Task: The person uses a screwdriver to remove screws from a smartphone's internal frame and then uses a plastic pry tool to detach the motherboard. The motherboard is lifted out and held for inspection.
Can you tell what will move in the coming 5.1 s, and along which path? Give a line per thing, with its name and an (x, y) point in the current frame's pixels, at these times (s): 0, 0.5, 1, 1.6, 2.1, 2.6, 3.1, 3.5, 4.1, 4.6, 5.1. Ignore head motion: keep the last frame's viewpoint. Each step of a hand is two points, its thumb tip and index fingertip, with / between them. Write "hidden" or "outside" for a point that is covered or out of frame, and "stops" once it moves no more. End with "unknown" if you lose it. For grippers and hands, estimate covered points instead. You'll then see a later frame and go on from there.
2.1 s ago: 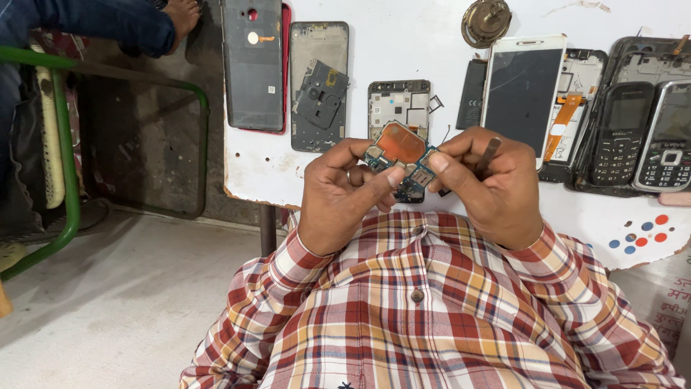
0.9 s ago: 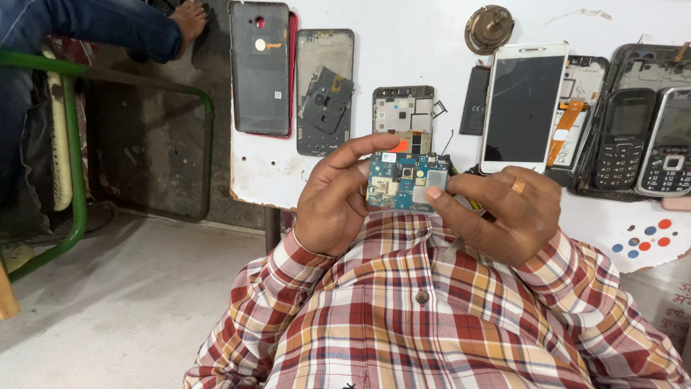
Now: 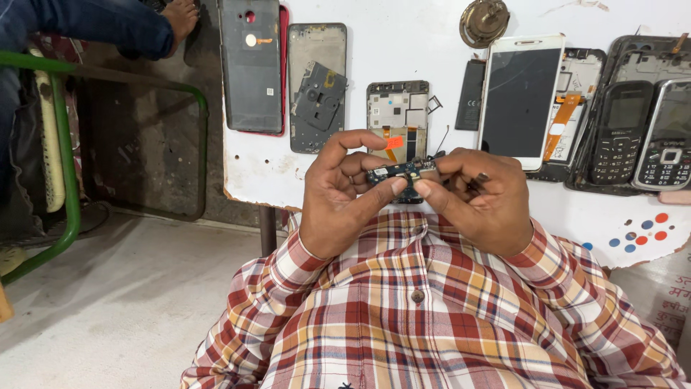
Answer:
blue phone motherboard: (404, 173) (411, 164) (420, 166) (421, 165) (410, 155) (422, 153) (422, 156) (417, 166) (414, 190) (419, 187) (420, 188)
thin metal tweezers: (478, 182) (484, 161) (489, 159) (493, 162) (494, 167) (496, 163) (495, 168) (486, 169) hidden hidden hidden
left hand: (398, 183)/(380, 141) (393, 184)/(384, 125) (377, 170)/(392, 136) (378, 177)/(386, 140) (371, 166)/(375, 153) (378, 174)/(382, 159) (379, 176)/(381, 162) (388, 198)/(389, 185) (426, 225)/(399, 149) (415, 190)/(409, 156) (412, 191)/(405, 160)
right hand: (424, 184)/(434, 182) (435, 169)/(431, 158) (450, 159)/(451, 173) (449, 160)/(452, 170) (436, 182)/(435, 158) (443, 174)/(449, 125) (441, 178)/(450, 124) (438, 189)/(429, 130) (419, 221)/(401, 161) (431, 223)/(416, 218) (430, 222)/(416, 216)

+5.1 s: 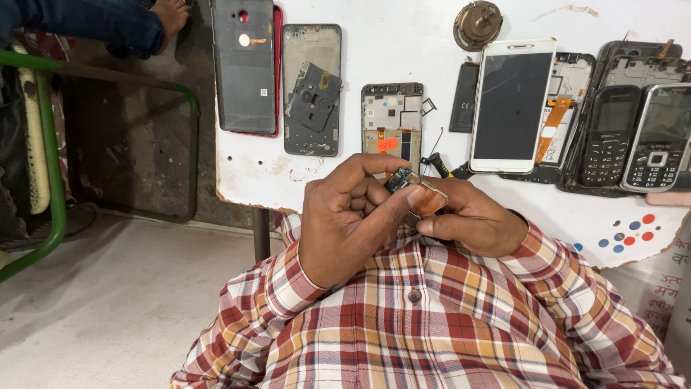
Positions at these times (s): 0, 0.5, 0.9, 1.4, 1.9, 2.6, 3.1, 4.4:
blue phone motherboard: (417, 192) (445, 231) (450, 173) (446, 170) (446, 172) (464, 157) (476, 156) (484, 148)
smartphone internal frame with orange sticker: (392, 138) (392, 138) (392, 138) (390, 145) (393, 143) (405, 140) (409, 137) (442, 206)
thin metal tweezers: hidden (501, 203) (502, 189) (499, 179) (500, 180) (516, 177) (527, 176) (541, 203)
left hand: (410, 195)/(403, 165) (365, 184)/(354, 147) (367, 151)/(351, 130) (369, 122)/(356, 127) (371, 109)/(356, 115) (430, 186)/(371, 90) (392, 180)/(369, 89) (415, 267)/(438, 144)
right hand: (427, 226)/(413, 219) (458, 246)/(444, 187) (450, 204)/(480, 155) (448, 201)/(478, 153) (446, 204)/(478, 156) (460, 190)/(501, 148) (472, 188)/(515, 151) (514, 201)/(489, 188)

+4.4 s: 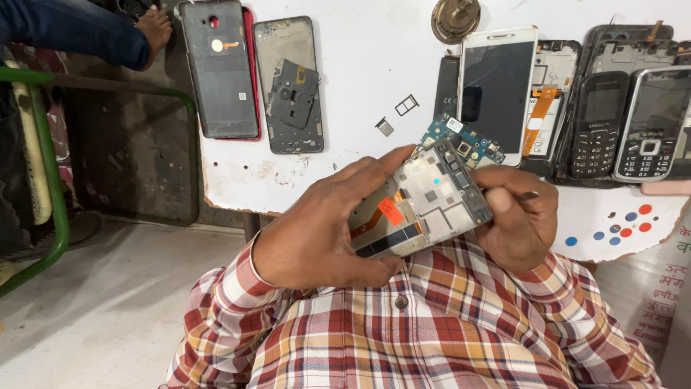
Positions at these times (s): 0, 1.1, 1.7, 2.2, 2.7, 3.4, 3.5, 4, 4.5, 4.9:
blue phone motherboard: (462, 144) (478, 176) (467, 195) (449, 167) (411, 88) (387, 89) (385, 89) (407, 77) (443, 87) (459, 116)
smartphone internal frame with orange sticker: (416, 207) (407, 217) (398, 225) (404, 205) (391, 176) (401, 175) (408, 179) (414, 172) (412, 174) (418, 185)
thin metal tweezers: (523, 197) hidden hidden hidden (474, 112) (463, 93) (462, 94) (487, 92) (515, 139) (534, 195)
left hand: (393, 270)/(410, 143) (391, 176)/(408, 187) (391, 181)/(392, 196) (383, 187)/(371, 184) (357, 154)/(374, 147) (379, 185)/(378, 146) (390, 194)/(383, 153) (383, 199)/(383, 148) (373, 188)/(377, 149) (367, 187)/(374, 159)
right hand: (495, 196)/(470, 184) (472, 229)/(471, 212) (435, 265)/(458, 237) (445, 220)/(454, 207) (428, 107)/(420, 134) (434, 92)/(411, 107) (433, 93)/(409, 104) (439, 94)/(426, 115) (448, 126)/(448, 132) (448, 168)/(457, 149)

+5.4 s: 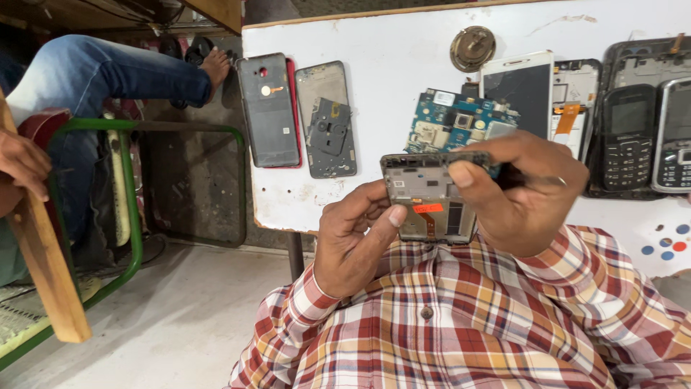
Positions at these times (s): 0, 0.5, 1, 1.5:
blue phone motherboard: (461, 125) (503, 89) (422, 163) (427, 165)
smartphone internal frame with orange sticker: (434, 199) (400, 177) (407, 192) (413, 200)
thin metal tweezers: (537, 180) (572, 153) (492, 188) hidden
left hand: (394, 211)/(405, 185) (374, 195)/(376, 169) (380, 199)/(384, 169) (384, 209)/(391, 173)
right hand: (462, 166)/(463, 160) (515, 119)/(513, 87) (431, 200)/(436, 120) (434, 201)/(449, 139)

